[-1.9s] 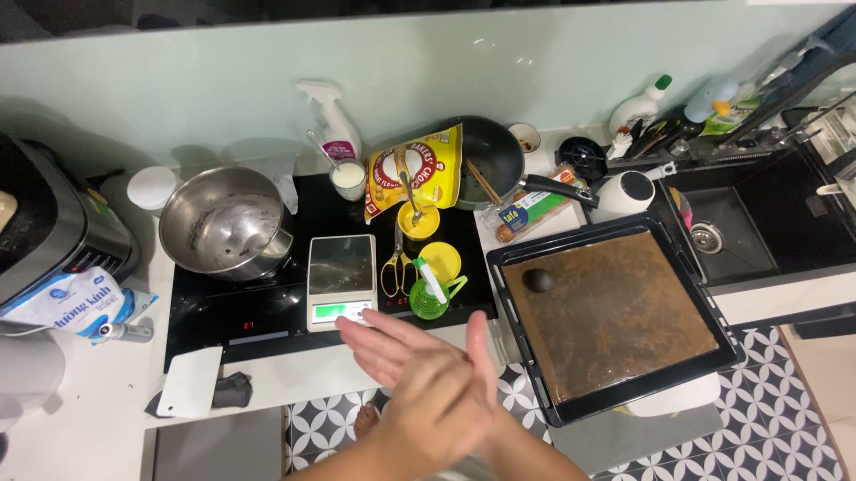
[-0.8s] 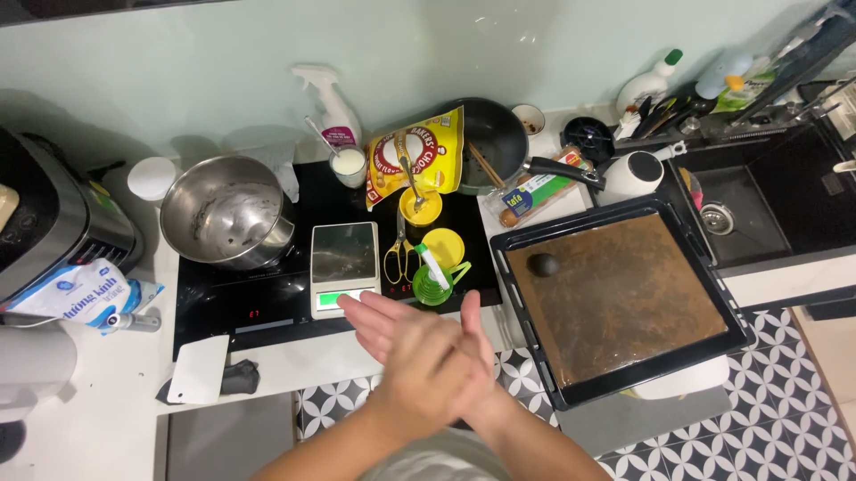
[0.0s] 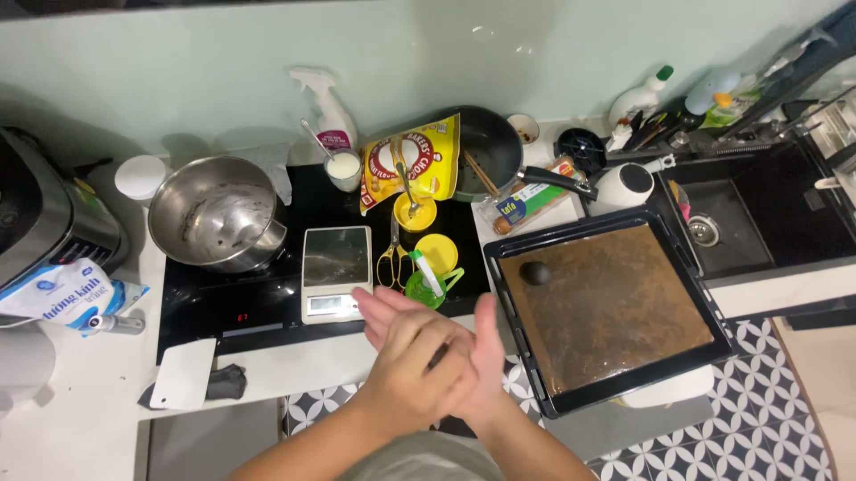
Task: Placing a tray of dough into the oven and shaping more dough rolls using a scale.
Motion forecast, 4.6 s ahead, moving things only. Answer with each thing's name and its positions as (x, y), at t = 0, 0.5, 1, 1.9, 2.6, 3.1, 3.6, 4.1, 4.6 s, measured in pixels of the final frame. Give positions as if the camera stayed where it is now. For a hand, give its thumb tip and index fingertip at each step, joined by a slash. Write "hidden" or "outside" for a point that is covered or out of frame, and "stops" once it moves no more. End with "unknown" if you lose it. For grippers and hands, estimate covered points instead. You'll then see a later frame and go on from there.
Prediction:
dark dough ball: (439, 357) (458, 368) (476, 378) (464, 381) (448, 353) (459, 374) (437, 351) (418, 330) (552, 355)
left hand: (472, 375)/(466, 357) (482, 383)/(481, 356) (498, 386)/(491, 363) (481, 384)/(476, 370) (476, 373)/(473, 350) (482, 382)/(477, 362) (434, 362)/(424, 340) (415, 362)/(381, 300) (557, 383)/(558, 333)
right hand: (502, 288)/(378, 290) (516, 281)/(394, 280) (520, 283)/(399, 281) (505, 283)/(385, 286) (506, 289)/(386, 292) (502, 278)/(382, 284) (426, 266)/(311, 295) (454, 248)/(349, 275) (591, 313)/(519, 298)

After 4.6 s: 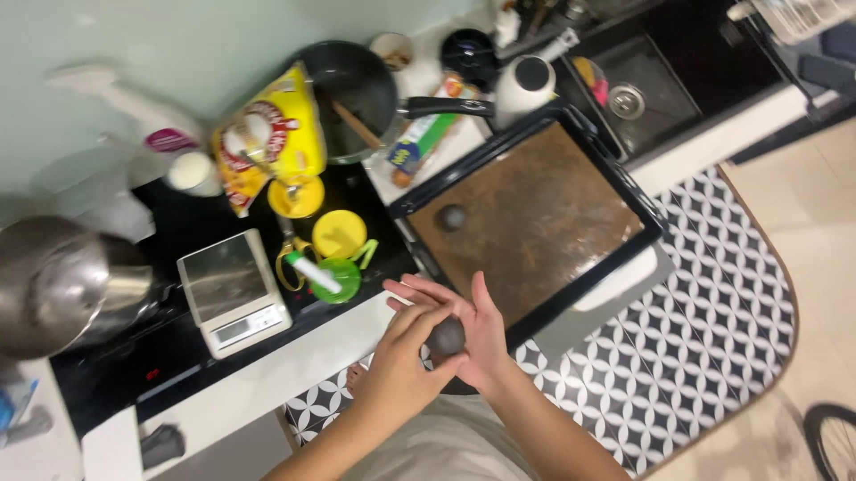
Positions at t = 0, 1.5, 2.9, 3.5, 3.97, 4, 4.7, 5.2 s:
dark dough ball: (445, 337) (497, 294) (485, 295) stops
white dough scraper: (112, 448) (112, 448) (122, 451) outside outside outside (143, 450) (140, 456)
dark dough log: (162, 445) (162, 445) (162, 445) (114, 466) (103, 473) (101, 472) outside outside
left hand: (463, 359)/(449, 308) (418, 350)/(413, 340) (137, 472)/(114, 473) outside outside outside (155, 477)/(130, 468) (140, 469)/(120, 469)
right hand: (483, 269)/(403, 279) (488, 306)/(500, 266) (144, 453)/(134, 432) outside/(78, 456) (130, 465)/(96, 451) (127, 466)/(100, 443) (145, 444)/(134, 440) (152, 438)/(131, 431)

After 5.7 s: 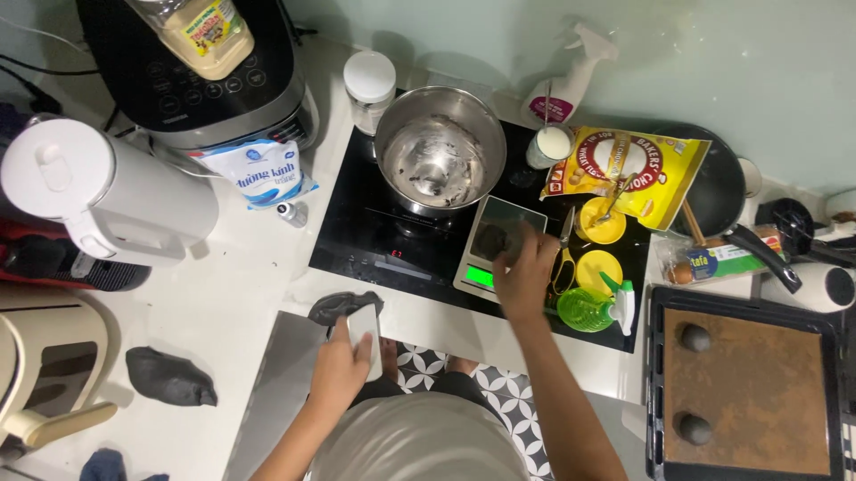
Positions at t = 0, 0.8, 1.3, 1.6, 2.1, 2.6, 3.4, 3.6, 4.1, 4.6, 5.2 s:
white dough scraper: (364, 337) (377, 308) (368, 323) (364, 320) (375, 316) (365, 328) (379, 316) (362, 328) (373, 312) (364, 323) (348, 299)
left hand: (371, 335)/(354, 321) (381, 319)/(364, 311) (370, 326)/(354, 314) (367, 331)/(349, 312) (374, 331)/(362, 316) (370, 328)/(352, 316) (380, 325)/(365, 314) (364, 330)/(343, 309) (374, 326)/(360, 310) (369, 321)/(350, 315) (355, 293)/(330, 283)
right hand: (499, 255)/(507, 235) (391, 314)/(389, 304) (387, 314)/(387, 304) (465, 274)/(471, 265) (411, 300)/(409, 288) (385, 316)/(386, 305) (418, 300)/(420, 288) (501, 258)/(508, 246) (383, 320)/(379, 302) (385, 311)/(388, 307) (410, 303)/(406, 294)

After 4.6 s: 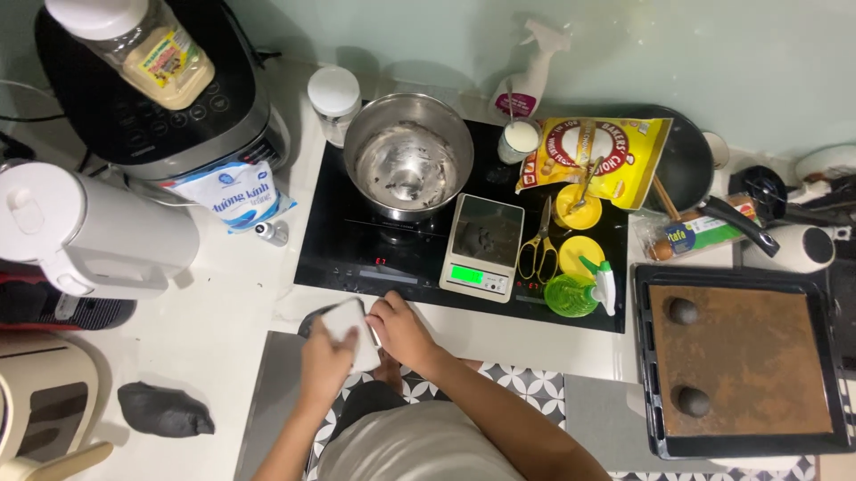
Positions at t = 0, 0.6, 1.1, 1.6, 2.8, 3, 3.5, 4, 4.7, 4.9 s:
white dough scraper: (350, 333) (331, 310) (482, 253) (437, 267) (328, 312) stops
small dark dough piece: (477, 240) (477, 240) (477, 240) (477, 240) (479, 242) (489, 253) (506, 310) (532, 398) (701, 395) (710, 409)
left hand: (355, 330)/(337, 327) (339, 304)/(313, 298) (488, 256)/(474, 238) (441, 273)/(426, 255) (476, 248)/(478, 233) (498, 252)/(489, 228) (560, 352)/(570, 324) (595, 445)/(614, 434) (818, 455)/(838, 438) (836, 472)/outside
right hand: (371, 319)/(374, 315) (395, 308)/(390, 300) (496, 249)/(499, 243) (465, 285)/(468, 280) (512, 291)/(514, 275) (509, 291)/(511, 265) (595, 266)/(500, 254) (724, 385)/(593, 314) outside/(791, 350) outside/(812, 338)

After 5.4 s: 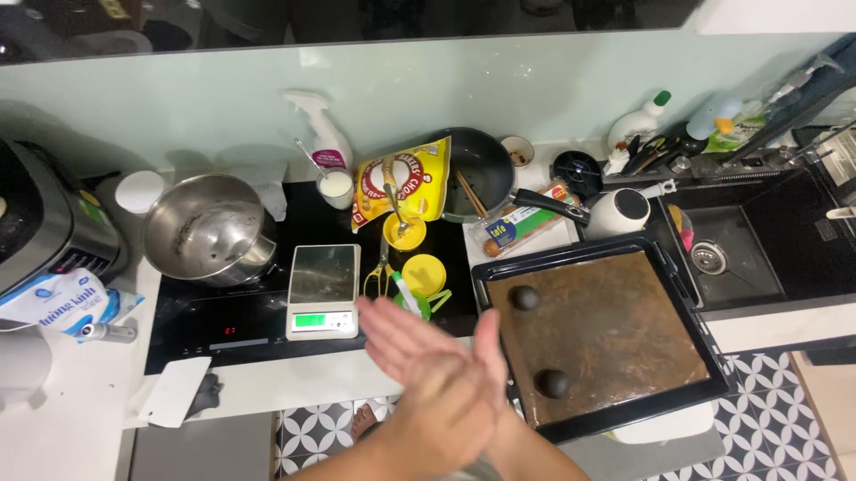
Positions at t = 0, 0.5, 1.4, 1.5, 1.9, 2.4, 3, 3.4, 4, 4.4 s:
small dark dough piece: hidden hidden hidden hidden hidden hidden hidden (426, 379) (437, 401) (445, 417)
left hand: (477, 409)/(473, 387) (433, 411)/(434, 385) (451, 411)/(440, 391) (450, 424)/(447, 406) (447, 415)/(451, 391) (456, 420)/(460, 400) (464, 422)/(456, 404) (460, 406)/(453, 391) (461, 407)/(454, 385) (464, 416)/(460, 398)
right hand: (509, 306)/(383, 299) (454, 320)/(335, 321) (472, 316)/(349, 314) (485, 311)/(360, 303) (494, 310)/(370, 303) (496, 308)/(376, 299) (493, 313)/(376, 303) (483, 314)/(370, 304) (484, 312)/(367, 305) (495, 311)/(378, 299)

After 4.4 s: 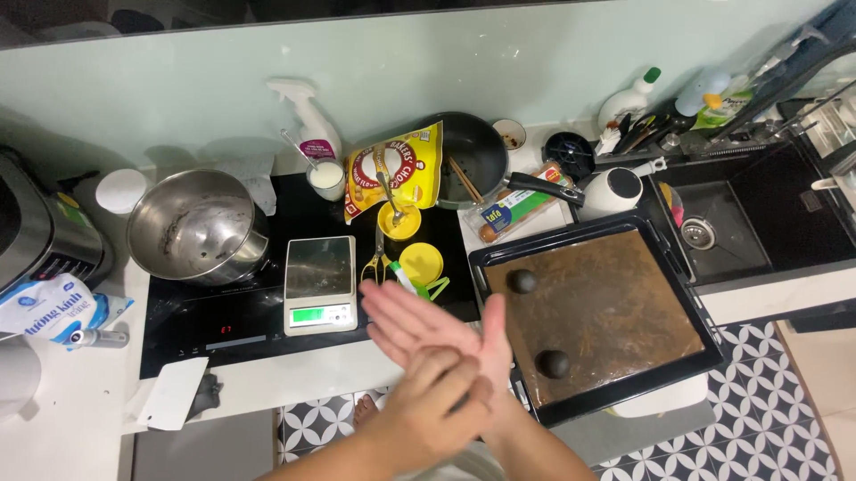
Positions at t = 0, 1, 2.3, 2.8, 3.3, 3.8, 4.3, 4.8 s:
small dark dough piece: (459, 401) (448, 367) (483, 401) (471, 382) (459, 364) (471, 385) (483, 399) (473, 362)
left hand: (479, 399)/(475, 381) (484, 392)/(482, 373) (503, 398)/(497, 378) (507, 393)/(503, 365) (493, 385)/(490, 367) (501, 397)/(495, 386) (503, 397)/(500, 374) (502, 382)/(496, 362)
right hand: (506, 292)/(385, 287) (512, 299)/(393, 288) (533, 298)/(408, 294) (533, 298)/(408, 292) (521, 303)/(400, 295) (538, 293)/(410, 287) (533, 295)/(406, 290) (526, 295)/(400, 291)

